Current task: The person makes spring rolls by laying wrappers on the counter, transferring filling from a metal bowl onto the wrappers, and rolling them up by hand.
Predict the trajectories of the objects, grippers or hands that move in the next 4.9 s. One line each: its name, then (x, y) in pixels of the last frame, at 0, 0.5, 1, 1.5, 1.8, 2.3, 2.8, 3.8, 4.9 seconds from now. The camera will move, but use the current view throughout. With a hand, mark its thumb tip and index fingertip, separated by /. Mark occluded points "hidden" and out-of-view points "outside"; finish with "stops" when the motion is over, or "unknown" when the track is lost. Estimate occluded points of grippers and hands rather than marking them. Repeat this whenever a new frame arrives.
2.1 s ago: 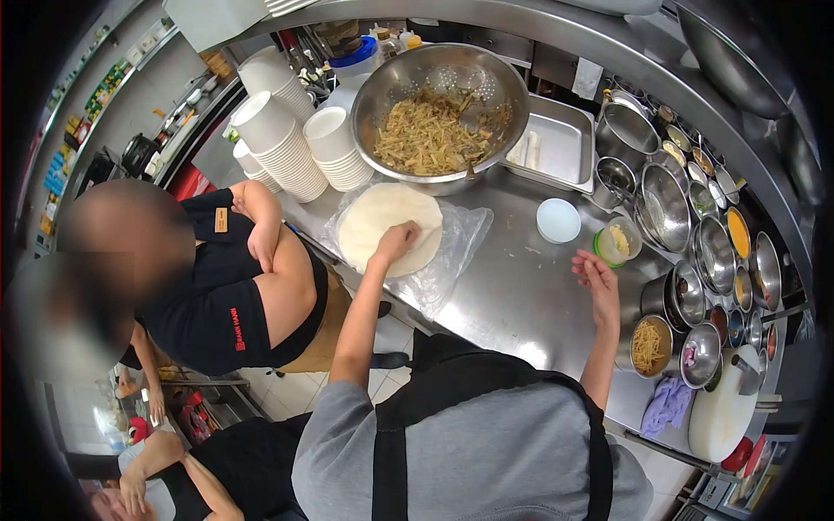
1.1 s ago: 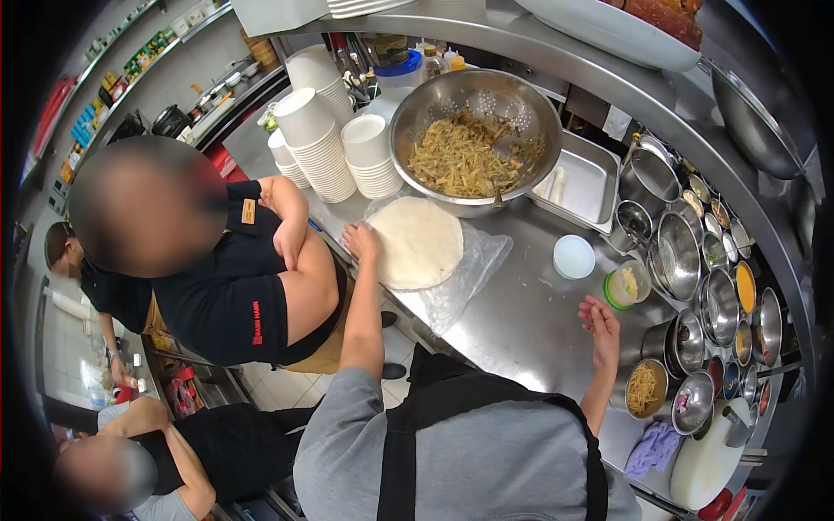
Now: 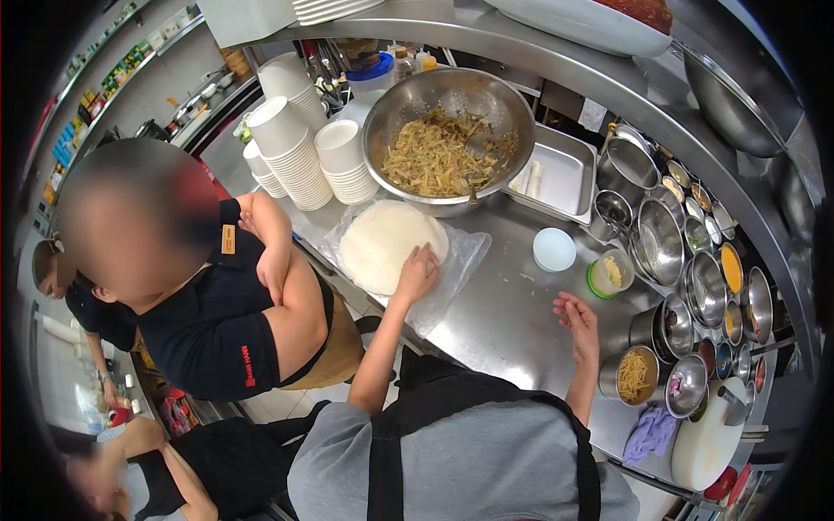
round spring roll wrapper: (392, 246) (421, 249) (464, 246) (485, 264) (513, 293) (546, 346) (511, 326) (534, 337) (508, 318)
metal spoon: (472, 186) (472, 186) (472, 186) hidden hidden hidden hidden hidden (478, 159)
left hand: (433, 268)/(432, 259) (454, 243)/(463, 237) (476, 229)/(481, 222) (411, 250)/(399, 232) unknown
right hand: (569, 302)/(561, 295) (570, 306)/(562, 298) (506, 304)/(520, 273) (522, 253)/(509, 238) (552, 294)/(537, 273) (557, 324)/(554, 312) (557, 324)/(560, 323) (571, 340)/(575, 332) (489, 173)/(488, 163)

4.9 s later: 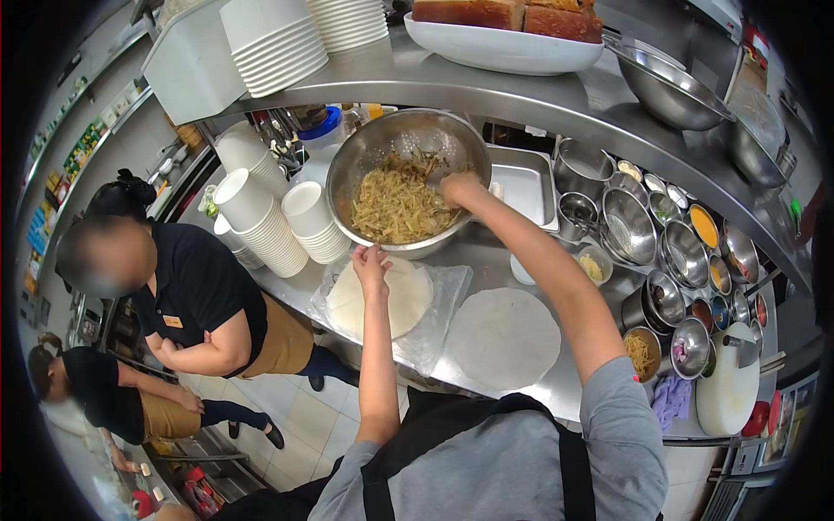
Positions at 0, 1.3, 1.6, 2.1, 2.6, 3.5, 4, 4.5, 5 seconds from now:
metal spoon: (440, 195) (435, 203) (426, 171) (425, 207) (428, 165) (446, 195) (446, 189) (517, 288) (518, 263)
portion of shredded vegetable filling: hidden hidden hidden hidden hidden hidden hidden (490, 305) (491, 350)
left hand: (376, 244)/(367, 244) (409, 253)/(397, 252) stops
right hand: (454, 207)/(451, 197) (447, 204)/(447, 207) (446, 189)/(446, 193) (439, 208)/(441, 203) (439, 160)/(439, 161) (458, 191)/(459, 193) (460, 186)/(462, 186) (531, 279)/(531, 281) (509, 322)/(513, 323)

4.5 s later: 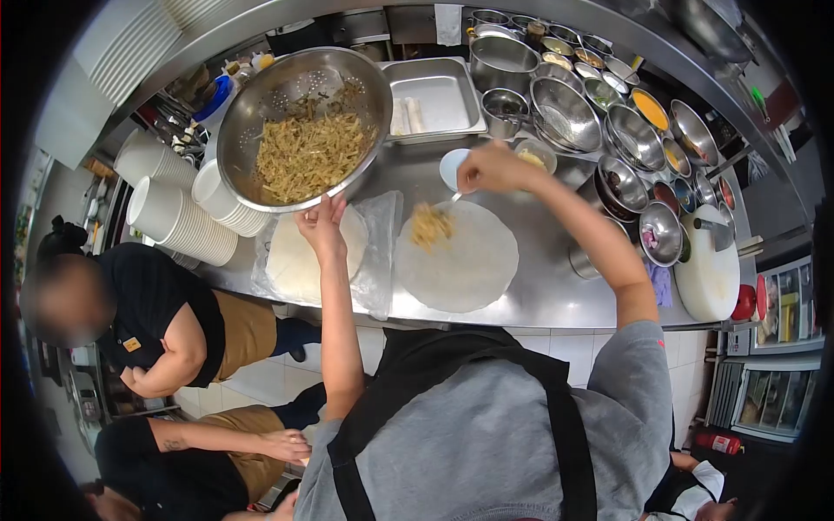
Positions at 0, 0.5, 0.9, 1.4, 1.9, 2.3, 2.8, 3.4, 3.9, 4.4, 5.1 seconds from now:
metal spoon: (450, 201) (442, 173) (435, 148) (384, 139) (349, 134) (346, 116) (384, 123) (435, 171) (474, 212) (418, 177) (353, 140)
portion of shredded vegetable filling: (430, 225) (445, 272) (452, 268) stops
right hand: (463, 187)/(464, 190) (450, 240)/(456, 240) (469, 129)/(468, 126) (355, 134)/(352, 127) (361, 126)/(360, 127) (357, 112)/(358, 112) (409, 115)/(406, 117) (446, 233)/(447, 230) (485, 170)/(480, 170) (348, 117)/(351, 122) (372, 116)/(371, 118)

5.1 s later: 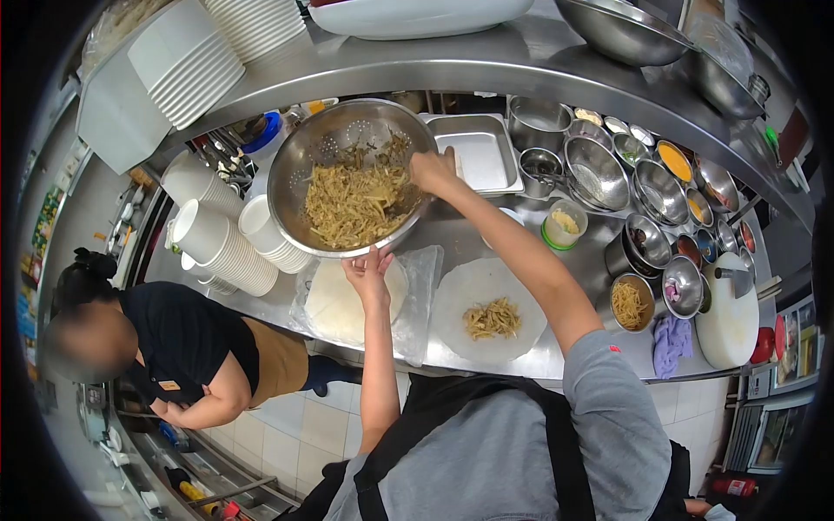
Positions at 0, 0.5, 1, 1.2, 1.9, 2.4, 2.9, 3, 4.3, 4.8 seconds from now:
metal spoon: (401, 195) (424, 170) (505, 301) (501, 305) (407, 196) (403, 209) (403, 209) (403, 209) (403, 209) hidden
left hand: (373, 246)/(360, 246) (372, 245)/(359, 242) (371, 246)/(360, 244) (372, 247)/(361, 245) (371, 246)/(362, 247) (463, 311)/(462, 305) (478, 333)/(476, 304) (480, 333)/(479, 305) (471, 334)/(476, 311) (485, 331)/(489, 310)
right hand: (420, 173)/(418, 175) (446, 167)/(444, 168) (522, 301)/(524, 302) (525, 312)/(528, 312) (421, 182)/(424, 185) (484, 298)/(485, 297) (488, 336)/(494, 302) (488, 336)/(492, 303) (486, 336)/(484, 311) (509, 325)/(512, 312)

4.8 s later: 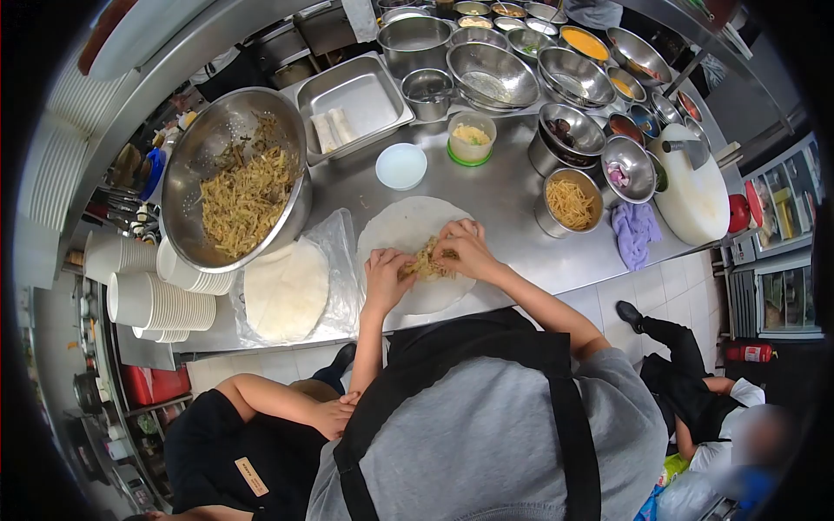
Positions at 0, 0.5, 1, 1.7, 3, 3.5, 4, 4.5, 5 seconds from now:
portion of shredded vegetable filling: (426, 262) (438, 261) (438, 260) (409, 273) (419, 270) stops
left hand: (416, 280)/(412, 257) (431, 278)/(428, 253) (425, 268)/(424, 256) (410, 287)/(392, 256) (411, 289)/(401, 266) (422, 283)/(414, 258) (412, 283)/(409, 263) (415, 286)/(405, 261) (417, 283)/(409, 253)
right hand: (440, 265)/(438, 250) (450, 274)/(441, 245) (457, 258)/(454, 252) (429, 285)/(417, 249) (442, 278)/(428, 243) (439, 271)/(434, 258) (436, 271)/(430, 255) (444, 263)/(441, 251) (440, 275)/(431, 247)

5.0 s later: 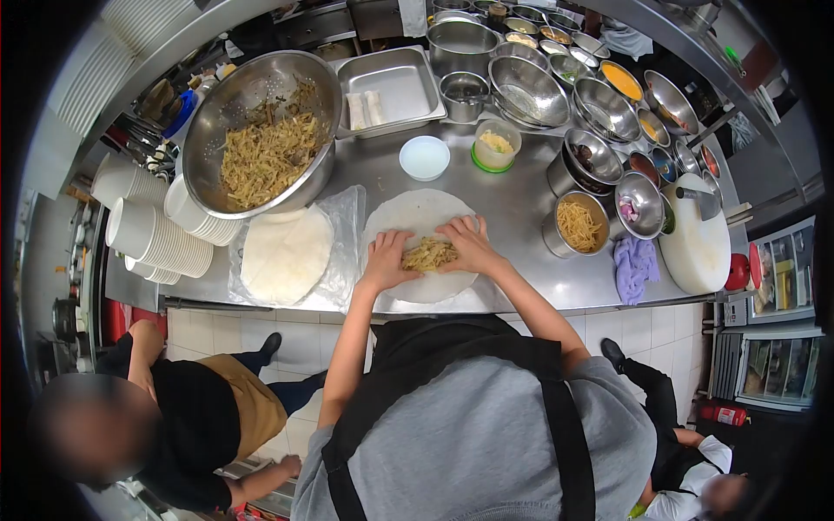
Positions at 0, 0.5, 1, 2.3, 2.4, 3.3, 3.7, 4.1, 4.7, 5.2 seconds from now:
portion of shredded vegetable filling: (429, 255) (416, 258) (422, 257) (412, 261) (412, 260) (421, 257) (426, 257) (429, 257) (425, 258) (411, 258)
left hand: (417, 271)/(416, 240) (409, 275)/(409, 249) (397, 275)/(397, 251) (383, 257)/(387, 250) (384, 260)/(387, 252) (415, 274)/(415, 245) (402, 275)/(401, 249) (395, 274)/(395, 252) (383, 266)/(384, 252) (380, 258)/(382, 255)
right hand: (441, 267)/(438, 239) (427, 270)/(422, 249) (443, 260)/(440, 242) (414, 260)/(412, 256) (407, 260)/(405, 257) (432, 273)/(426, 245) (453, 274)/(445, 243) (466, 265)/(460, 246) (462, 254)/(461, 253) (429, 249)/(430, 250)

